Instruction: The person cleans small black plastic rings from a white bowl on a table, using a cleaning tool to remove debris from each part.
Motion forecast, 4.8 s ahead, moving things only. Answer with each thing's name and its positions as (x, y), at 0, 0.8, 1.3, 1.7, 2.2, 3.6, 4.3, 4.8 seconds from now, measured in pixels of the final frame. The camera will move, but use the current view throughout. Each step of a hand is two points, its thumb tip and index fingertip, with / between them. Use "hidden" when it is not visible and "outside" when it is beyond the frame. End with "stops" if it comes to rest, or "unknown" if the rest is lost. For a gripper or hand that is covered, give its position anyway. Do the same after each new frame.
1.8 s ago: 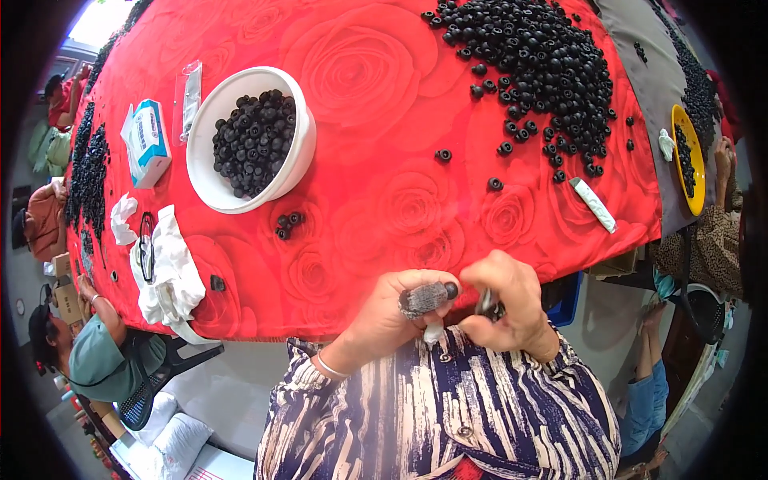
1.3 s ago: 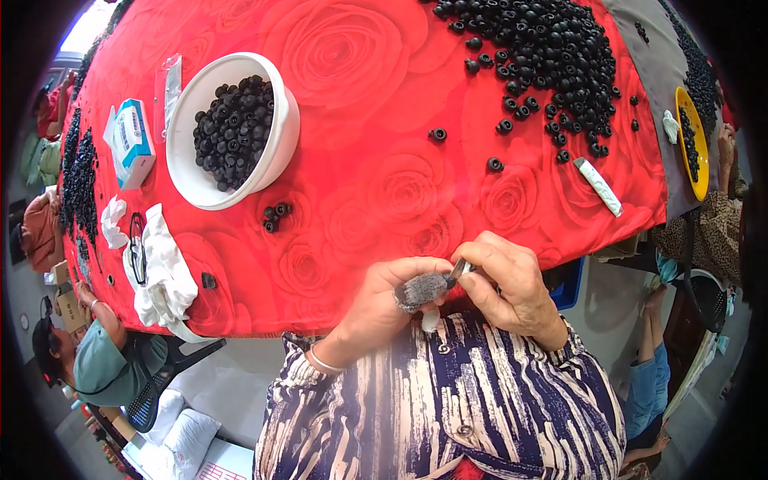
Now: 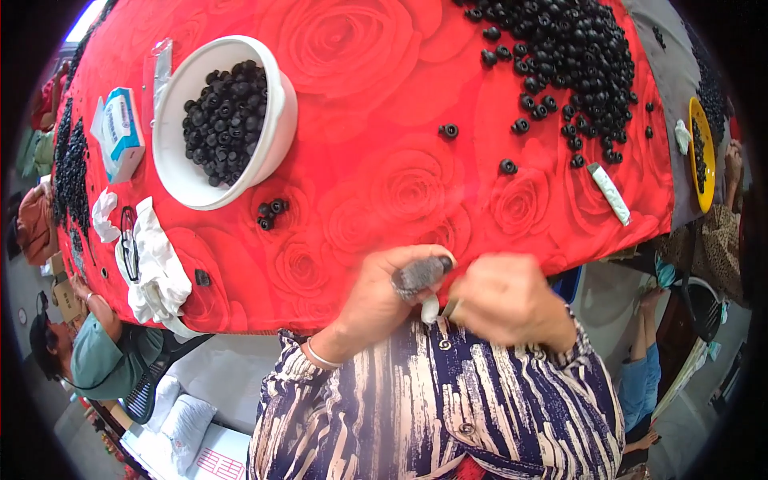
small black plastic ring: (445, 264) (450, 270) (449, 271) (451, 297) (448, 285) (448, 280) (447, 264) (447, 265)
small metal cleaning blade: (451, 307) (483, 314) (488, 282) (484, 310) (465, 271) (459, 267) (464, 286) (481, 293)
left hand: (440, 274)/(456, 261) (430, 269)/(450, 263) (431, 273)/(440, 261) (441, 290)/(455, 286) (435, 285)/(451, 278) (429, 279)/(450, 264) (429, 262)/(447, 256) (433, 256)/(448, 258)
right hand: (460, 310)/(460, 294) (450, 284)/(455, 274) (445, 281)/(451, 263) (450, 319)/(450, 283) (469, 280)/(464, 262) (461, 275)/(459, 258) (445, 277)/(449, 247) (451, 284)/(458, 262)

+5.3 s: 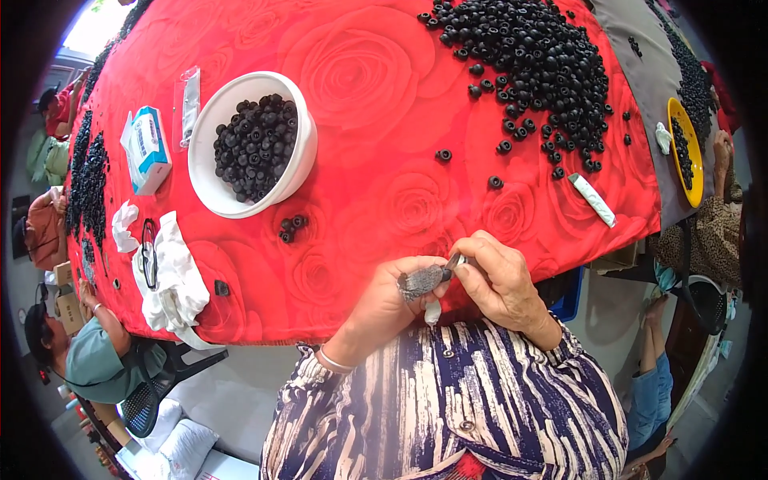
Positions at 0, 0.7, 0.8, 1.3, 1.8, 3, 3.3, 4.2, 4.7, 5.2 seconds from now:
small black plastic ring: (445, 274) (445, 274) (445, 274) (447, 280) (447, 280) (439, 268) (432, 280) (426, 281) stops
small metal cleaning blade: (455, 262) (454, 265) (454, 264) (455, 271) (456, 281) (489, 287) (490, 287) (442, 271) stops
left hand: (427, 279)/(446, 270) (427, 273)/(446, 263) (428, 272)/(446, 263) (428, 279)/(445, 267) (428, 281)/(446, 270) (424, 271)/(440, 262) (417, 287)/(430, 271) (420, 296)/(427, 271) (418, 291)/(426, 268) (419, 288)/(428, 267)
right hand: (460, 270)/(457, 254) (456, 273)/(454, 255) (457, 273)/(455, 255) (458, 276)/(455, 261) (459, 286)/(457, 269) (457, 280)/(462, 274) (459, 284)/(460, 273) (443, 281)/(440, 260) (442, 276)/(441, 256) (444, 275)/(442, 257)

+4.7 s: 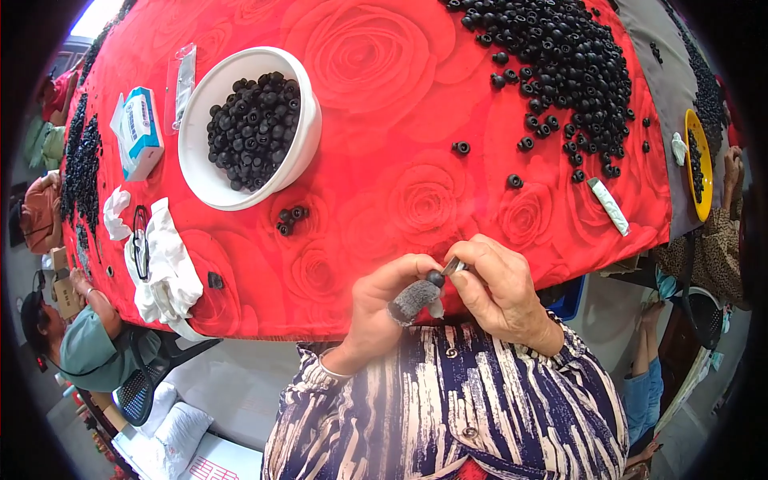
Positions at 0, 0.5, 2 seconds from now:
small black plastic ring: (436, 278) (436, 277) (445, 266)
small metal cleaning blade: (454, 266) (451, 268) (477, 269)
left hand: (427, 293)/(436, 269) (428, 290)/(438, 268) (438, 287)/(437, 253)

